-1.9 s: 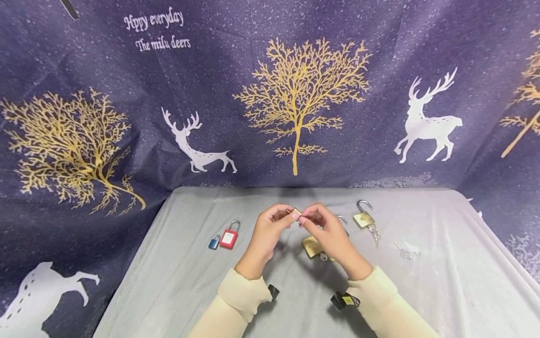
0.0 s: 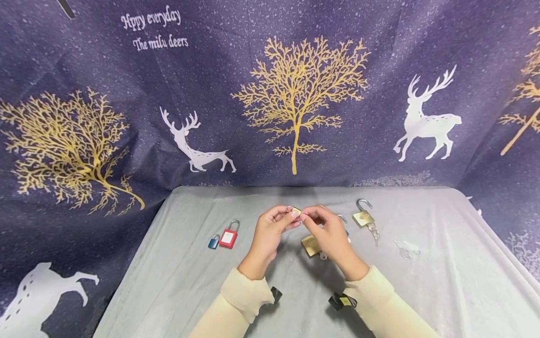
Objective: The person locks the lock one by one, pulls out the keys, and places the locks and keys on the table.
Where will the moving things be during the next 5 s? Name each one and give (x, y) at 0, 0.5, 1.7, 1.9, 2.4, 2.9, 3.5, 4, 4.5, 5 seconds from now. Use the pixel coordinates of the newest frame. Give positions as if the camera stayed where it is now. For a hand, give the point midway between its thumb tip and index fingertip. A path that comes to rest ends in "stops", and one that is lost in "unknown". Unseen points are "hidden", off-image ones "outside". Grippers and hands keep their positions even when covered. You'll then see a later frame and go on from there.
tiny brass padlock: (294, 212) (288, 207) (260, 211) (257, 220) (256, 236) (254, 237) stops
small silver key: (302, 216) (301, 214) (328, 204) (337, 207) (357, 219) (371, 232) (378, 244) stops
left hand: (294, 213) (289, 209) (262, 212) (259, 221) (256, 239) (252, 240) stops
right hand: (300, 217) (302, 215) (331, 208) (339, 212) (358, 223) (372, 235) (379, 247) (379, 252) stops

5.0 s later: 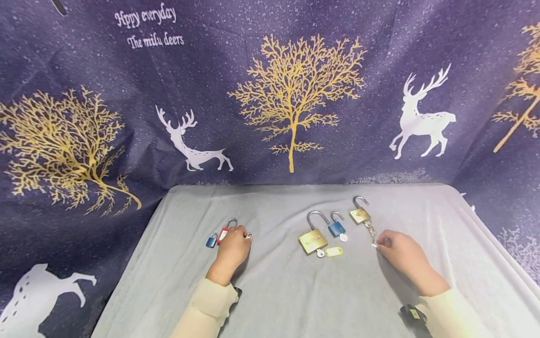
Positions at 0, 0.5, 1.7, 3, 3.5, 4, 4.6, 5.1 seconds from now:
medium brass padlock: (359, 215) (359, 215) (355, 214) (316, 209) (309, 217) (306, 223) (307, 225) (299, 226)
bunch of silver keys: (370, 229) (370, 229) hidden (335, 229) (328, 230) (324, 235) (325, 227) (317, 230)
left hand: (247, 239) (246, 239) (253, 229) (286, 206) (291, 203) (299, 215) (296, 220) (293, 218)
right hand: (378, 246) (368, 221) (356, 213) (323, 207) (314, 215) (308, 223) (303, 224) (298, 227)

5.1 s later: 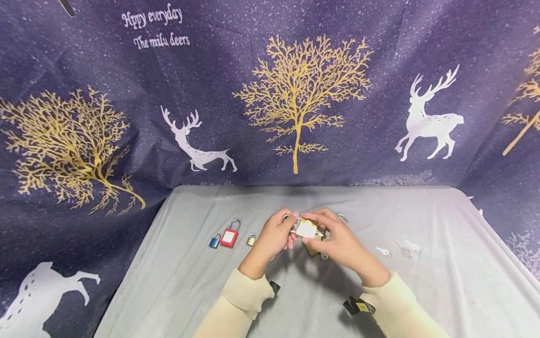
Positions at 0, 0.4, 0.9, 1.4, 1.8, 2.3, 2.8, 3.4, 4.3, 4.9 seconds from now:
medium brass padlock: (306, 228) (307, 228) (308, 226) (310, 223) (310, 224) (310, 223) (307, 223) (304, 222) (302, 221) (299, 218)
bunch of silver keys: (321, 232) (324, 235) (323, 232) (324, 227) (324, 228) (324, 227) (319, 223) (318, 221) stops
right hand: (302, 229) (302, 228) (303, 225) (308, 223) (308, 223) (309, 222) (307, 220) (314, 219) stops

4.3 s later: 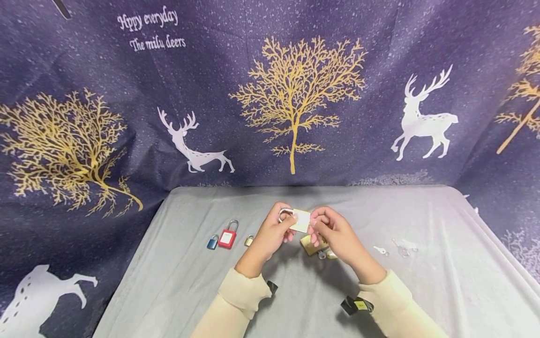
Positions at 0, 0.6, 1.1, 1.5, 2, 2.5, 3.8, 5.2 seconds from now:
medium brass padlock: (300, 221) (296, 218) (292, 212) (284, 207) (268, 202) (256, 217) stops
bunch of silver keys: (313, 223) (312, 221) (312, 217) (319, 214) (335, 208) (355, 213) (367, 220) hidden
left hand: (294, 216) (291, 214) (287, 209) (277, 206) (262, 201) (252, 214) stops
right hand: (311, 222) (311, 221) (312, 215) (317, 214) (333, 207) (353, 209) (363, 211) (357, 212)

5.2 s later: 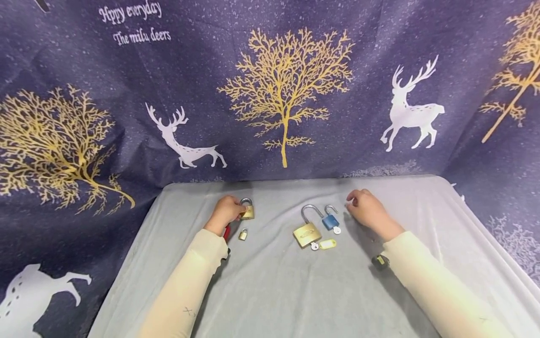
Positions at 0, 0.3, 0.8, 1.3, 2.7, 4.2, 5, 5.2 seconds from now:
medium blue padlock: (330, 222) (327, 221) (329, 220) (330, 213) (307, 213) (296, 213) stops
round-headed silver key: (337, 230) (337, 230) hidden hidden (319, 220) (310, 216) stops
left hand: (242, 211) (242, 210) (242, 202) (257, 206) (292, 211) (285, 208) (291, 204) (290, 202)
right hand: (348, 204) (333, 217) (328, 222) (328, 215) (307, 212) (294, 214) stops

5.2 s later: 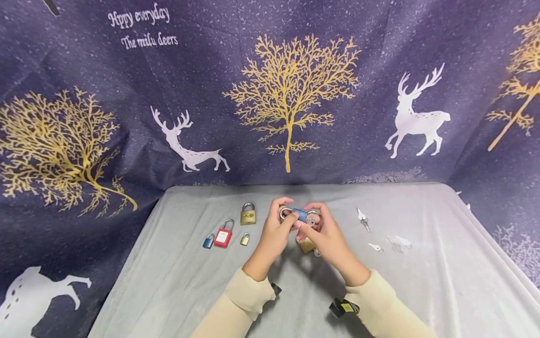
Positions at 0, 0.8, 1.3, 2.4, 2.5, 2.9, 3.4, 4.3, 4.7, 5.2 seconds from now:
medium blue padlock: (300, 215) (297, 213) (298, 213) (283, 205) (276, 204) (249, 197) (230, 201) (213, 218) stops
round-headed silver key: (312, 219) (311, 216) (312, 215) (308, 209) (311, 207) (333, 196) (358, 191) (378, 216) stops
left hand: (294, 207) (293, 204) (293, 203) (275, 198) (270, 197) (242, 189) (224, 197) (206, 213) stops
right hand: (299, 217) (305, 214) (306, 214) (309, 207) (311, 206) (332, 198) (359, 192) (381, 216) (382, 219) (381, 198)

